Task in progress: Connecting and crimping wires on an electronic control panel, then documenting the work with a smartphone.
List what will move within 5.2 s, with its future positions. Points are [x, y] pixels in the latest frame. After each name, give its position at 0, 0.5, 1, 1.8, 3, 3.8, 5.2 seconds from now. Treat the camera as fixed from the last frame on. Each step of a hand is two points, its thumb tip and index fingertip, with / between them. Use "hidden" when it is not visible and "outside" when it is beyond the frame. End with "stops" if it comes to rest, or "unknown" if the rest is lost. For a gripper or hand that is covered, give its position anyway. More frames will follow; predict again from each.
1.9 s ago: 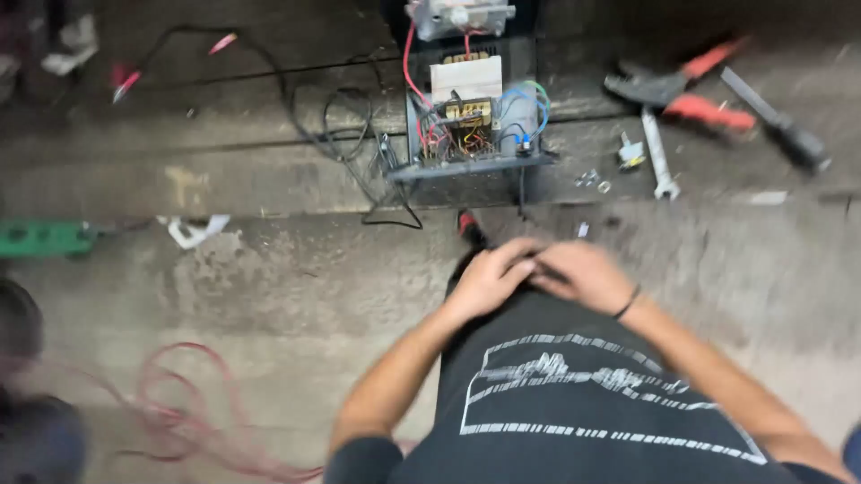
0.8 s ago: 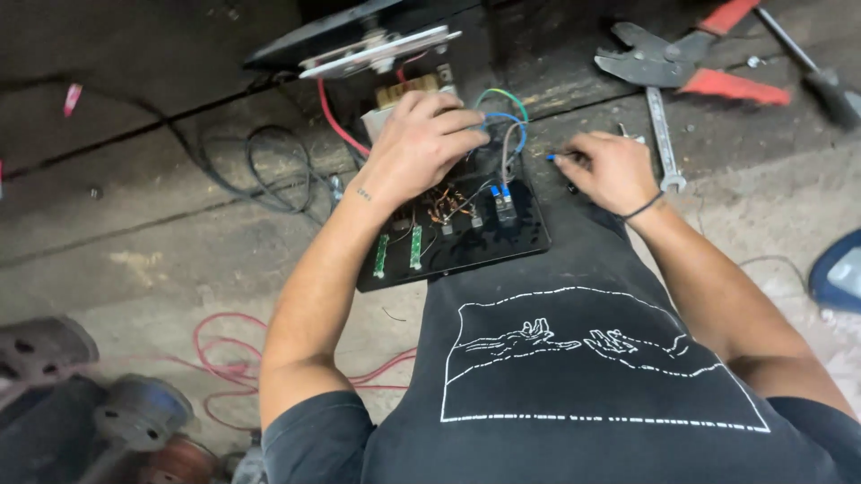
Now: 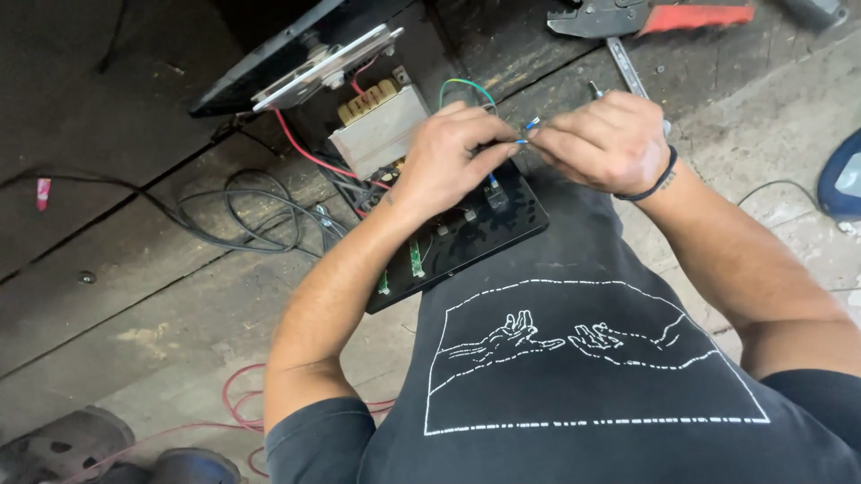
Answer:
blue crimp terminal: [533, 124] [533, 124] [533, 124] [530, 125] [527, 177] [524, 181] [528, 168]
blue wire: [517, 141] [497, 123] [491, 123] [491, 123] [486, 130] stops
left hand: [520, 146]/[516, 140] [520, 160]/[513, 161] [509, 167]/[506, 164] [502, 172]/[506, 167] [512, 183]/[519, 173] [517, 183]/[517, 179] [514, 175]/[515, 161]
right hand: [532, 147]/[535, 134] [552, 137]/[549, 152] [523, 158]/[530, 171] [533, 127]/[544, 118] [533, 180]/[530, 166] [532, 180]/[529, 173] [531, 174]/[526, 156]

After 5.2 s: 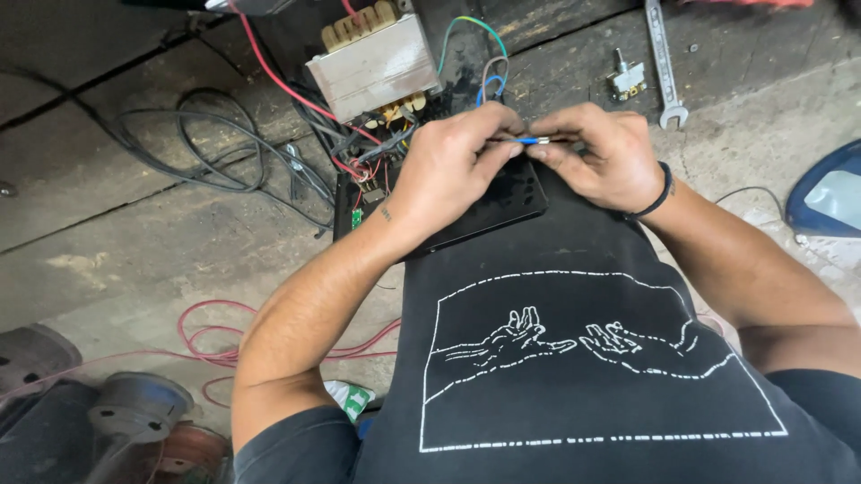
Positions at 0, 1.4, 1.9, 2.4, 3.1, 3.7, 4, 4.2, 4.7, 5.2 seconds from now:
red-handled crimping pliers: [720, 3] hidden hidden [680, 29] [594, 139] [583, 135] [582, 140] [581, 138] [587, 132] [586, 129]
blue crimp terminal: [533, 140] [520, 108] [514, 79] [522, 74] [545, 66] [538, 60] [536, 63] [538, 66] [525, 76] [525, 87]
blue wire: [492, 81] [505, 75] hidden hidden hidden hidden hidden hidden [521, 47] [539, 55]
left hand: [516, 146]/[521, 130] [505, 125]/[516, 105] [501, 96]/[511, 83] [509, 90]/[518, 82] [527, 82]/[533, 77] [523, 81]/[522, 83] [519, 81]/[517, 83] [518, 84]/[516, 84] [512, 88]/[515, 84] [520, 98]/[521, 94]

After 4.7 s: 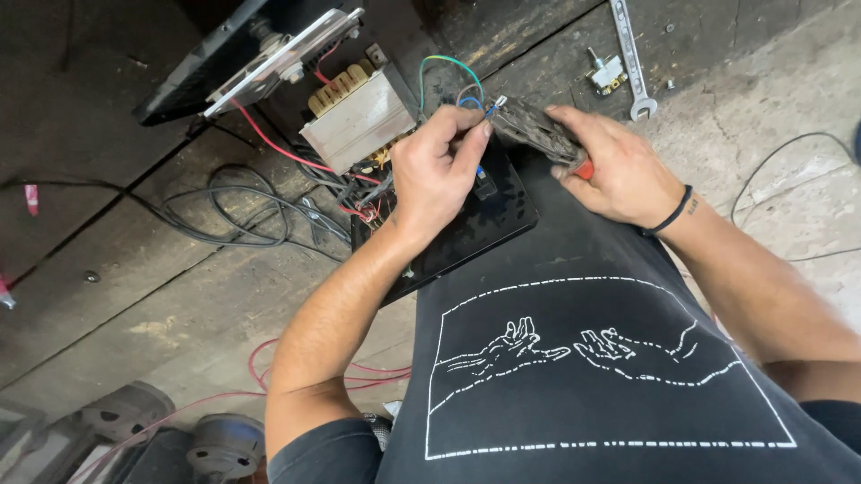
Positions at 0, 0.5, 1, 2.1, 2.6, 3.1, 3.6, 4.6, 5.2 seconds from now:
red-handled crimping pliers: [562, 148] [563, 144] [556, 139] [623, 169] [597, 122] [608, 127] [613, 129] [544, 137] [546, 142]
blue crimp terminal: [495, 106] [498, 115] [488, 109] hidden hidden hidden [450, 152] [475, 98] [482, 103]
blue wire: [467, 100] [484, 104] [479, 106] [461, 125] [461, 125] [461, 125] [451, 97] hidden hidden
left hand: [480, 124]/[483, 120] [489, 133]/[489, 128] [476, 129]/[476, 128] [585, 188]/[580, 131] [574, 147]/[556, 114] [592, 156]/[577, 121] [444, 146]/[447, 134] [464, 112]/[446, 110] [467, 115]/[456, 112]
right hand: [555, 175]/[548, 106] [551, 151]/[550, 104] [580, 142]/[563, 84] [618, 214]/[590, 100] [597, 160]/[628, 82] [558, 147]/[626, 70] [592, 178]/[624, 100] [559, 177]/[557, 98] [560, 182]/[559, 107]

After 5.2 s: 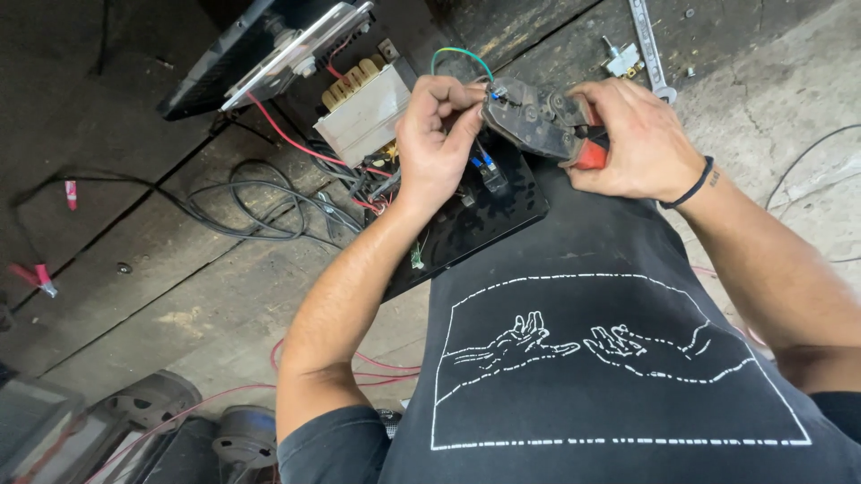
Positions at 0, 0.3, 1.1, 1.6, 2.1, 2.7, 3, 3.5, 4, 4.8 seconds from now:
red-handled crimping pliers: [562, 133] [564, 130] [573, 110] [584, 101] [579, 103] outside outside outside stops
black control panel with circuit boards: [463, 226] [463, 226] [463, 226] [463, 226] [463, 226] [463, 226] [463, 226] [463, 226] [463, 226] [455, 202]
blue crimp terminal: [496, 94] [499, 95] [488, 99] [488, 107] [473, 118] [451, 146] [448, 145] [454, 158] [460, 172] [468, 173]
blue wire: hidden hidden hidden hidden [468, 126] [429, 107] [421, 112] [450, 150] [453, 173] hidden
left hand: [481, 106]/[470, 103] [482, 108]/[472, 104] [513, 133]/[500, 73] [519, 143]/[501, 77] [518, 163]/[504, 62] [442, 145]/[422, 154] [453, 140]/[440, 158] [461, 161]/[465, 162] [460, 181]/[452, 189] [485, 191]/[469, 209]
right hand: [577, 174]/[577, 97] [578, 171]/[582, 106] [600, 120]/[618, 86] [598, 84]/[630, 60] [630, 99]/[620, 22] outside outside [466, 150]/[459, 135] [466, 163]/[461, 148] [466, 156]/[465, 153]

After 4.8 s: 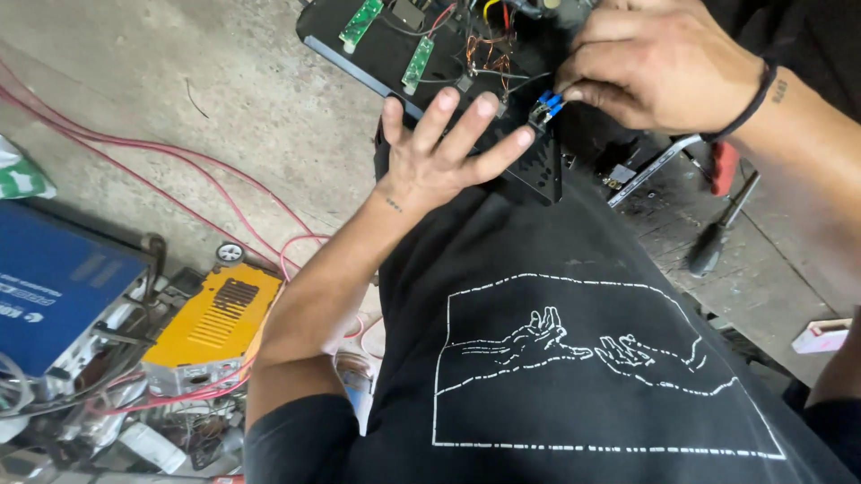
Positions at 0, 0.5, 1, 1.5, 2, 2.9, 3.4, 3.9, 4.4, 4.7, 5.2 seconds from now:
black control panel with circuit boards: [437, 81] [442, 79] [440, 83] [440, 88] [442, 88] [440, 103] [443, 108] [444, 88] [421, 73] [442, 103] [449, 126]
blue crimp terminal: [543, 101] [544, 96] [541, 96] [530, 111] [537, 102] [532, 110] [524, 118] [538, 117] stops
left hand: [519, 128]/[529, 131] [525, 126]/[531, 139] [521, 120]/[526, 133] [515, 129]/[517, 133] [512, 129]/[514, 126] [511, 157]/[500, 162] [509, 161]/[499, 156] [513, 155]/[521, 152] [451, 133]/[475, 121] [384, 125]/[403, 72] [364, 119]/[382, 91]
right hand: [565, 89]/[564, 86] [565, 81]/[564, 79] [562, 86]/[561, 80] [543, 97]/[545, 75] [558, 96]/[564, 79] [556, 105]/[554, 95] [547, 100]/[550, 99] [620, 119]/[622, 112] [529, 158]/[571, 121] [547, 154]/[542, 131] [539, 150]/[541, 146]

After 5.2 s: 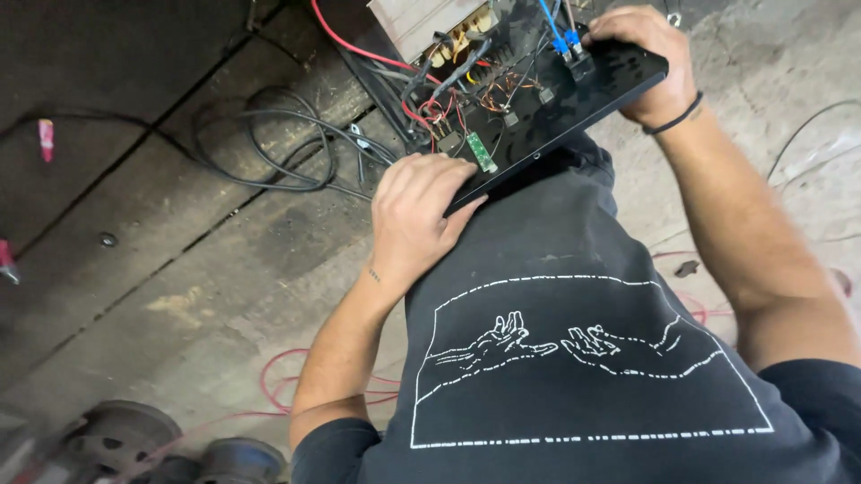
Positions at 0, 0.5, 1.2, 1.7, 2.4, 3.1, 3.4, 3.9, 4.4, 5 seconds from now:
black control panel with circuit boards: [538, 124] [538, 120] [530, 123] [535, 128] [535, 128] [531, 132] [529, 128] [543, 106] [550, 106] [569, 82]
left hand: [484, 195]/[471, 173] [481, 188]/[472, 171] [491, 199]/[475, 170] [412, 140]/[412, 130] [414, 129]/[417, 115] [420, 129]/[422, 119] [427, 133]/[423, 116] [498, 136]/[488, 128] [486, 119]/[483, 120] [649, 50]/[567, 0]
right hand: [595, 43]/[593, 39] [603, 46]/[587, 47] [608, 46]/[588, 55] [605, 44]/[590, 53] [606, 44]/[592, 50] [605, 40]/[585, 49] [603, 36]/[585, 45] [598, 43]/[581, 39] [626, 38]/[611, 28] outside

